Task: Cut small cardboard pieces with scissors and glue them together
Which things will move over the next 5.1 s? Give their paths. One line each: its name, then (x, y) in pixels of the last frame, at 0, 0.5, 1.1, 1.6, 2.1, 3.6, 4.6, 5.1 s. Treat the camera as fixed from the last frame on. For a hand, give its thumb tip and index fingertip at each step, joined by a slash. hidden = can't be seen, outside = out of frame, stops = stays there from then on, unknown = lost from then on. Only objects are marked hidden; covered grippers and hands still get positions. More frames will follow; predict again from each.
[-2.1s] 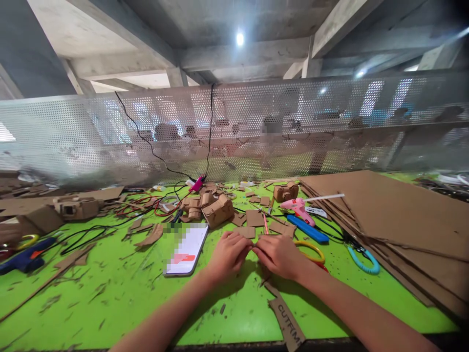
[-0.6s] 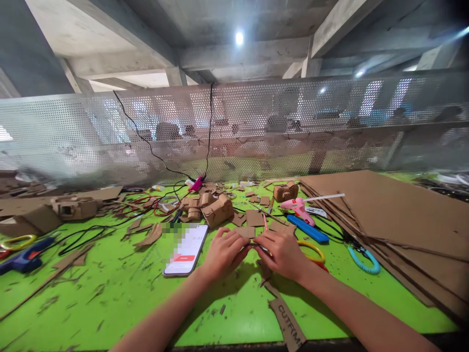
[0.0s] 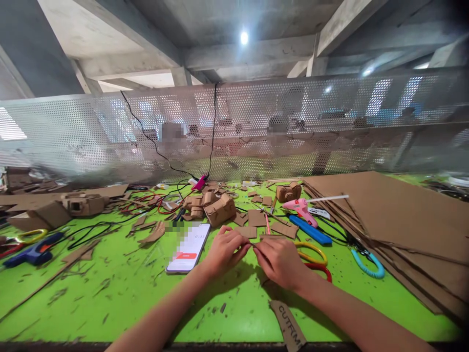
pink hot glue gun: (300, 207) (300, 207) (300, 207) (300, 207) (300, 207) (278, 238) (301, 203) (302, 202)
narrow cardboard strip: (252, 243) (249, 242) (249, 238) (248, 229) (234, 226) (240, 223) (246, 228) (249, 229)
left hand: (248, 243)/(247, 246) (246, 238)/(242, 244) (245, 238)/(240, 242) (241, 233)/(237, 242) (239, 229)/(233, 223) (242, 227)/(243, 233) (246, 233)/(247, 236) (249, 235)/(251, 238)
right hand: (256, 250)/(256, 255) (255, 253)/(257, 260) (260, 244)/(264, 250) (294, 208)/(307, 223) (298, 210)/(300, 210) (274, 238)/(280, 244) (295, 203)/(299, 208) (301, 209)/(305, 204)

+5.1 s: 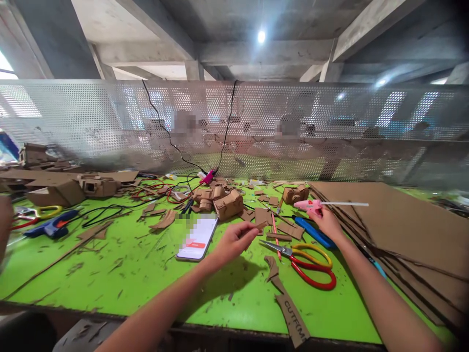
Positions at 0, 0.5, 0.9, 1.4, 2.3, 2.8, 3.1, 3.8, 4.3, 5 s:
narrow cardboard strip: (261, 226) (258, 225) (256, 224) (247, 227) (241, 225) (239, 222) (242, 225) (254, 228) (258, 235) (260, 238)
narrow cardboard strip: (279, 237) (279, 237) (279, 237) (264, 241) (262, 236) (264, 235) (262, 249) (272, 237) (271, 235) (268, 239)
left hand: (261, 231)/(261, 234) (259, 229)/(258, 233) (255, 228)/(256, 229) (260, 238)/(252, 232) (258, 233)/(242, 233) (257, 232)/(239, 230) (259, 239)/(242, 234) (250, 229)/(251, 235) (252, 238)/(255, 238) (254, 243)/(259, 243)
right hand: (308, 212)/(311, 208) (312, 212)/(319, 217) (274, 239)/(274, 238) (266, 244)/(265, 248) (266, 239)/(270, 248) (270, 235)/(273, 246) (266, 246)/(268, 257) (272, 236)/(271, 240) (270, 241)/(265, 227) (270, 243)/(266, 238)

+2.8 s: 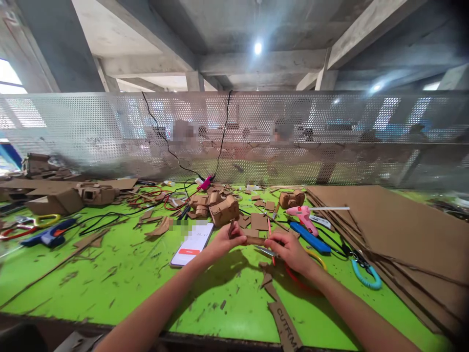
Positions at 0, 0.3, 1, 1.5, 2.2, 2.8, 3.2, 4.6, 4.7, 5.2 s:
narrow cardboard strip: (232, 228) (235, 230) (247, 233) (252, 240) (254, 243) (256, 247) (257, 250) stops
narrow cardboard strip: (256, 241) (256, 254) (262, 240) (259, 239) (258, 242) (259, 244) hidden hidden hidden hidden
left hand: (250, 238)/(233, 235) (251, 244)/(235, 240) (243, 235)/(244, 241) (246, 243)/(249, 244) (248, 248)/(252, 249) (250, 250)/(253, 249) (255, 251)/(252, 252) (254, 251)/(252, 257) stops
right hand: (263, 240)/(267, 251) (258, 251)/(261, 263) (265, 241)/(265, 245) (264, 246)/(259, 232) (264, 248)/(260, 243) (266, 247)/(263, 247) (259, 251)/(259, 248) (264, 254)/(256, 252) (263, 253)/(257, 250) (261, 254)/(259, 254)

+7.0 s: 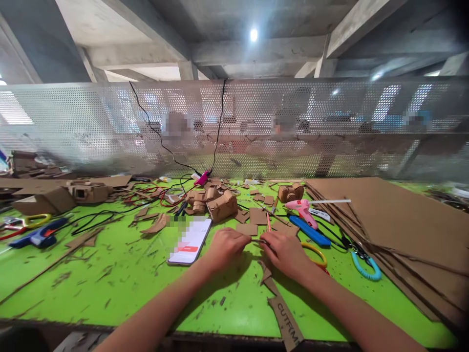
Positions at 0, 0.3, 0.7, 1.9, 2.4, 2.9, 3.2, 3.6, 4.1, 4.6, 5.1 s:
narrow cardboard strip: (254, 241) (253, 239) (256, 245) (241, 275) (231, 273) (227, 273) (236, 255) (251, 257) (255, 255) (267, 226) (266, 227)
left hand: (244, 240)/(248, 246) (241, 234)/(245, 237) (251, 251)/(247, 256) (246, 244)/(236, 261) (254, 247)/(246, 253) (244, 238)/(240, 246) (241, 224)/(238, 231) (249, 227)/(241, 232) (258, 245)/(247, 231) (253, 231)/(251, 231) (255, 234)/(251, 236)
right hand: (262, 244)/(260, 242) (259, 248)/(256, 247) (264, 241)/(261, 237) (259, 251)/(252, 247) (262, 248)/(252, 245) (253, 259)/(245, 243) (258, 257)/(246, 230) (254, 257)/(247, 251) (257, 252)/(250, 249) (262, 232)/(257, 233) (265, 228)/(262, 233)

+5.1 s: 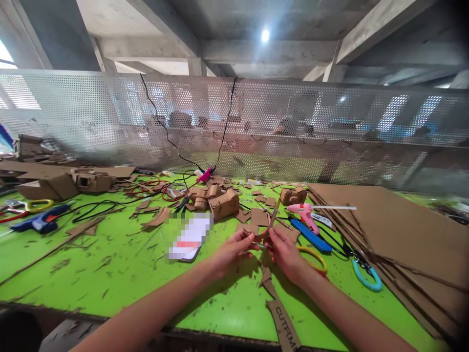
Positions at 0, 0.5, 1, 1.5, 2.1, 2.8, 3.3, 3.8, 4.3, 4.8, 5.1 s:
narrow cardboard strip: (268, 229) (265, 235) (264, 236) (261, 251) (261, 244) (260, 258) (256, 254) (255, 254) (255, 260) (253, 255) (255, 252)
left hand: (257, 235)/(252, 237) (252, 232)/(247, 234) (247, 225)/(249, 225) (251, 235)/(255, 241) (248, 228)/(247, 236) (245, 235)/(248, 245) (258, 244)/(255, 254) (258, 243)/(253, 253) (266, 259)/(256, 266) (263, 254)/(258, 251) (255, 251)/(257, 245)
right hand: (267, 230)/(263, 235) (263, 239)/(258, 240) (273, 227)/(265, 236) (270, 235)/(265, 253) (272, 224)/(262, 240) (280, 232)/(265, 259) (267, 240)/(261, 266) (269, 234)/(261, 261) (257, 246)/(253, 267) (255, 241)/(251, 264) (255, 241)/(254, 264)

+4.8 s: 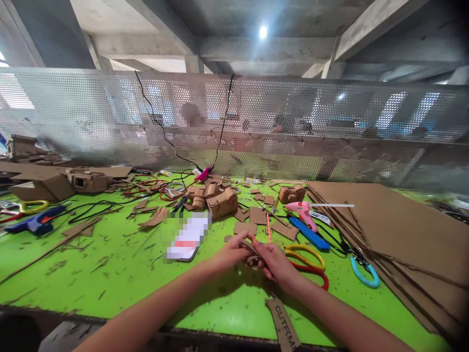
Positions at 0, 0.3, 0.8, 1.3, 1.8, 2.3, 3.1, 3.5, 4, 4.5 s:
narrow cardboard strip: (252, 253) (254, 251) (255, 240) (256, 243) (256, 243) (253, 246) (250, 234) (217, 207) (213, 207) (218, 207)
left hand: (262, 252)/(257, 250) (253, 250)/(255, 244) (253, 235)/(252, 234) (255, 241)/(254, 236) (255, 243)/(252, 238) (261, 255)/(255, 249) (248, 236)/(248, 235) (217, 208)/(216, 208) (213, 208)/(217, 207) (215, 206)/(219, 205)
right hand: (253, 240)/(250, 262) (253, 240)/(253, 262) (254, 244)/(255, 233) (260, 240)/(253, 232) (261, 242)/(253, 237) (261, 245)/(255, 245) (261, 239)/(256, 233) (245, 212)/(244, 194) (230, 195)/(235, 189) (227, 197)/(235, 194)

